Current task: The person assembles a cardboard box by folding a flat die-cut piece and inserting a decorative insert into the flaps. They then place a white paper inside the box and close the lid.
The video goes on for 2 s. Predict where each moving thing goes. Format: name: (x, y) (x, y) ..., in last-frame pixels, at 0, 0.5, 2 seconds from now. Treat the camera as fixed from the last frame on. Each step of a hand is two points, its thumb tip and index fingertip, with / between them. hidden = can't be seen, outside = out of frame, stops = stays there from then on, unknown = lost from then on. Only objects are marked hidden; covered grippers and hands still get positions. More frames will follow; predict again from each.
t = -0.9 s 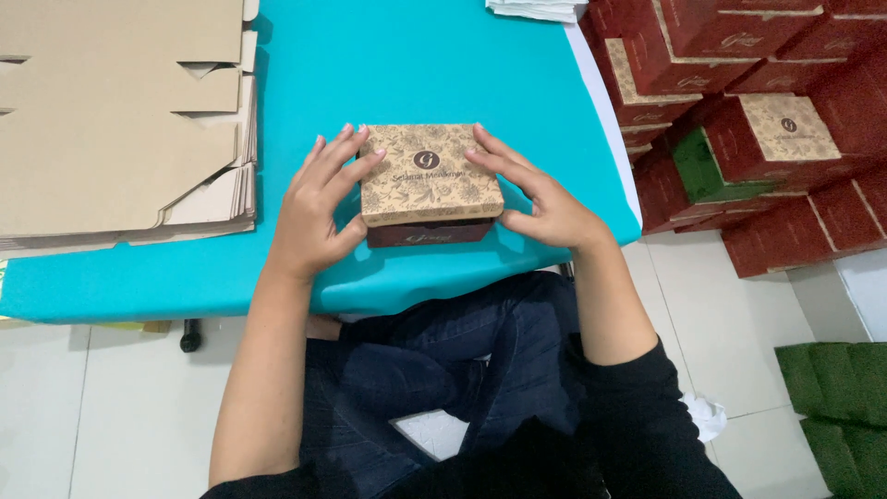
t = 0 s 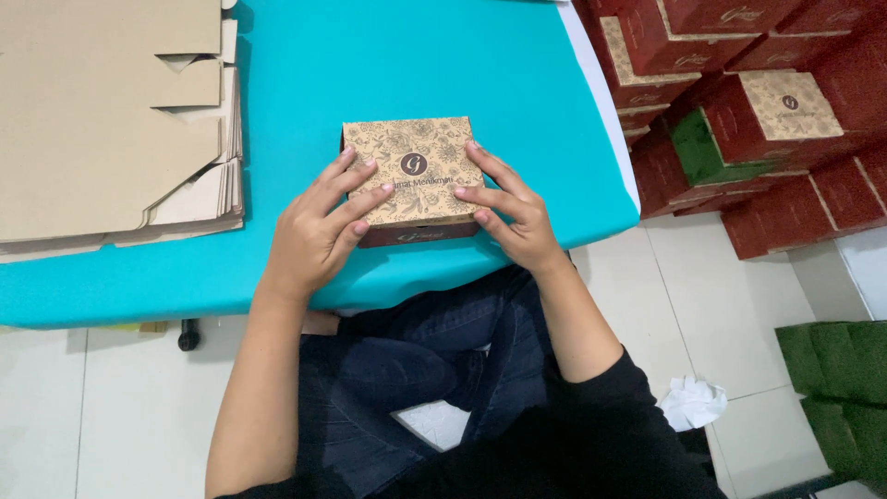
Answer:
maroon cardboard box with tan floral lid: (413, 179) (412, 176) (412, 142)
left hand: (366, 225)/(392, 188) (366, 226)/(392, 188) (389, 205)/(332, 160)
right hand: (473, 213)/(453, 192) (478, 214)/(455, 196) (446, 193)/(491, 158)

